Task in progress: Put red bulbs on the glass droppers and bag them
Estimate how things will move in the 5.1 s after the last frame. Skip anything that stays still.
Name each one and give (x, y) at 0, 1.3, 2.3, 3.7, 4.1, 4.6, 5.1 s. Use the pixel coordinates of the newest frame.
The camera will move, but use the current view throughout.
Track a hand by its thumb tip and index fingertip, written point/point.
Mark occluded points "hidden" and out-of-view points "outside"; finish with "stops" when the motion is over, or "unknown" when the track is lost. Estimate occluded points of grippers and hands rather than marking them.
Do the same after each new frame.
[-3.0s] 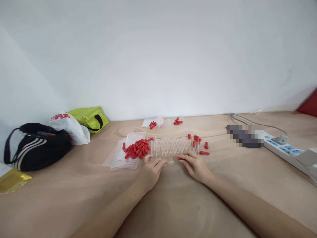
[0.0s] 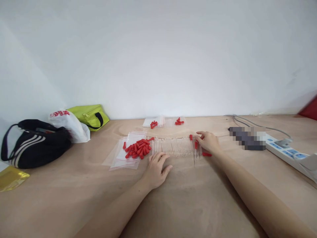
red rubber bulb: (199, 136) (202, 140) hidden (205, 141) stops
red rubber bulb: hidden hidden hidden (144, 143) (164, 161) (164, 160) (166, 167)
clear glass dropper tube: hidden hidden hidden (179, 157) (177, 157) (177, 159) (176, 163)
left hand: (170, 166)/(171, 159) (170, 167)/(170, 163) (170, 167)/(170, 163) (150, 141)/(149, 141) (164, 164)/(164, 162) (166, 162)/(166, 158) (169, 166)/(171, 168)
right hand: (196, 136)/(197, 134) (205, 139)/(209, 144) (195, 145)/(197, 147) (188, 160)/(180, 158) (185, 161)/(179, 160) (183, 162)/(178, 163) (181, 164)/(177, 165)

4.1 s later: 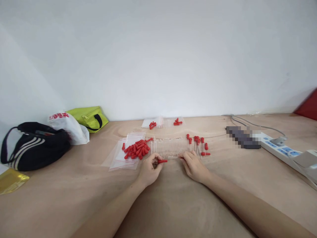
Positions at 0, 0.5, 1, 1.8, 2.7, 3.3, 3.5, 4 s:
red rubber bulb: (162, 161) (162, 160) (164, 167) (165, 165) (204, 140) (199, 141) stops
clear glass dropper tube: (176, 157) (175, 159) (174, 163) (173, 165) (199, 149) (197, 152) (197, 152) hidden
red rubber bulb: (206, 154) (206, 154) (206, 154) (206, 154) (206, 154) (209, 151) (207, 152) (188, 146)
left hand: (162, 164)/(162, 162) (165, 162)/(165, 159) (167, 166)/(170, 167) (169, 166)/(170, 167) (165, 165)/(167, 162) (158, 153)/(156, 151) (154, 147)/(153, 148) (155, 144)/(151, 144)
right hand: (183, 160)/(178, 160) (181, 161)/(177, 163) (179, 163)/(175, 164) (175, 166)/(174, 169) (205, 144)/(203, 144) (214, 155)/(214, 153) (212, 156)/(208, 151) (185, 149)/(184, 146)

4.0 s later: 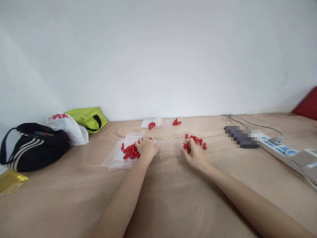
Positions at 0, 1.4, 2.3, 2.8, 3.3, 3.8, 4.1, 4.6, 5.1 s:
red rubber bulb: (186, 146) (178, 159) (176, 161) (177, 163) (179, 160) (179, 161) (178, 162) (181, 145) (193, 136)
clear glass dropper tube: (156, 149) (170, 161) (170, 162) (170, 163) (170, 160) (171, 162) (170, 163) (171, 157) (194, 149)
left hand: (154, 144)/(150, 145) (169, 160)/(168, 163) (170, 161)/(168, 166) (170, 163)/(170, 168) (166, 161)/(167, 164) (167, 162)/(168, 166) (168, 162)/(169, 166) (172, 162)/(173, 159) (167, 161)/(168, 158)
right hand: (183, 149)/(183, 146) (178, 161)/(174, 162) (177, 162)/(173, 163) (175, 165)/(175, 165) (178, 163)/(176, 162) (177, 164)/(176, 164) (175, 165)/(175, 165) (178, 150)/(178, 143) (191, 137)/(193, 134)

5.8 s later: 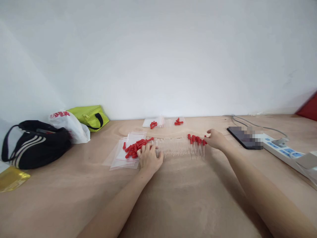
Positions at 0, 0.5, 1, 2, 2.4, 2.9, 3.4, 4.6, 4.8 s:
red rubber bulb: (207, 137) (179, 160) (178, 161) (179, 157) (179, 158) (178, 159) (178, 161) stops
clear glass dropper tube: hidden hidden (160, 147) (170, 156) (170, 157) (171, 159) (171, 161) stops
left hand: (160, 152)/(158, 150) (158, 145)/(154, 146) (157, 144)/(153, 145) (167, 157)/(168, 158) (167, 158)/(170, 160) (168, 160)/(170, 162) (167, 161)/(169, 165) stops
right hand: (203, 139)/(205, 135) (180, 161)/(179, 161) (179, 161)/(178, 161) (179, 159)/(178, 159) (178, 158)/(177, 159) (177, 160)/(174, 160) (177, 163)/(174, 163) (177, 164)/(176, 165) (176, 164)/(175, 165)

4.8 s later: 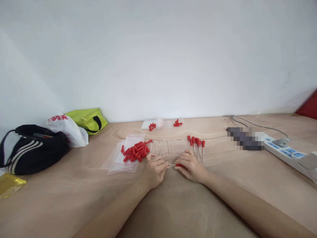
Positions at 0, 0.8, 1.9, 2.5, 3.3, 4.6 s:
red rubber bulb: (179, 165) (178, 148) (196, 139) stops
clear glass dropper tube: hidden hidden hidden (186, 150) (177, 162) (175, 165)
left hand: (168, 165)/(169, 168) (174, 165)/(175, 161) (151, 150)/(148, 148) (148, 150)/(143, 151) (146, 149)/(146, 150) (143, 145)/(148, 141)
right hand: (176, 167)/(175, 168) (176, 153)/(177, 152) (188, 148)/(190, 150) (189, 151)/(191, 153) (187, 161)/(189, 164) (178, 164)/(181, 165)

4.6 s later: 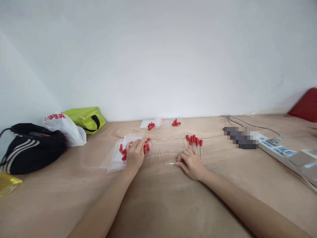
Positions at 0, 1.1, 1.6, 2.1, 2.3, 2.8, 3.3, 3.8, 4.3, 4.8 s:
red rubber bulb: (145, 147) (164, 163) (165, 164) (166, 168) (167, 168) (167, 169) (167, 160) (191, 139) hidden hidden
clear glass dropper tube: (173, 163) (175, 162) (174, 164) (175, 167) (175, 167) (174, 169) (178, 161) (190, 150) hidden hidden
left hand: (142, 144)/(146, 141) (166, 164)/(166, 164) (167, 164)/(168, 164) (168, 167)/(168, 169) (169, 168)/(168, 170) (170, 170)/(169, 172) (166, 163)/(168, 158) (163, 162)/(164, 158) (153, 153)/(151, 151) (148, 148)/(146, 149)
right hand: (176, 162)/(179, 164) (182, 160)/(180, 164) (180, 164)/(178, 166) (180, 165)/(178, 167) (180, 166)/(178, 169) (177, 167)/(176, 172) (181, 161)/(179, 164) (193, 145)/(193, 143) (187, 144)/(187, 146) (187, 143)/(186, 144)

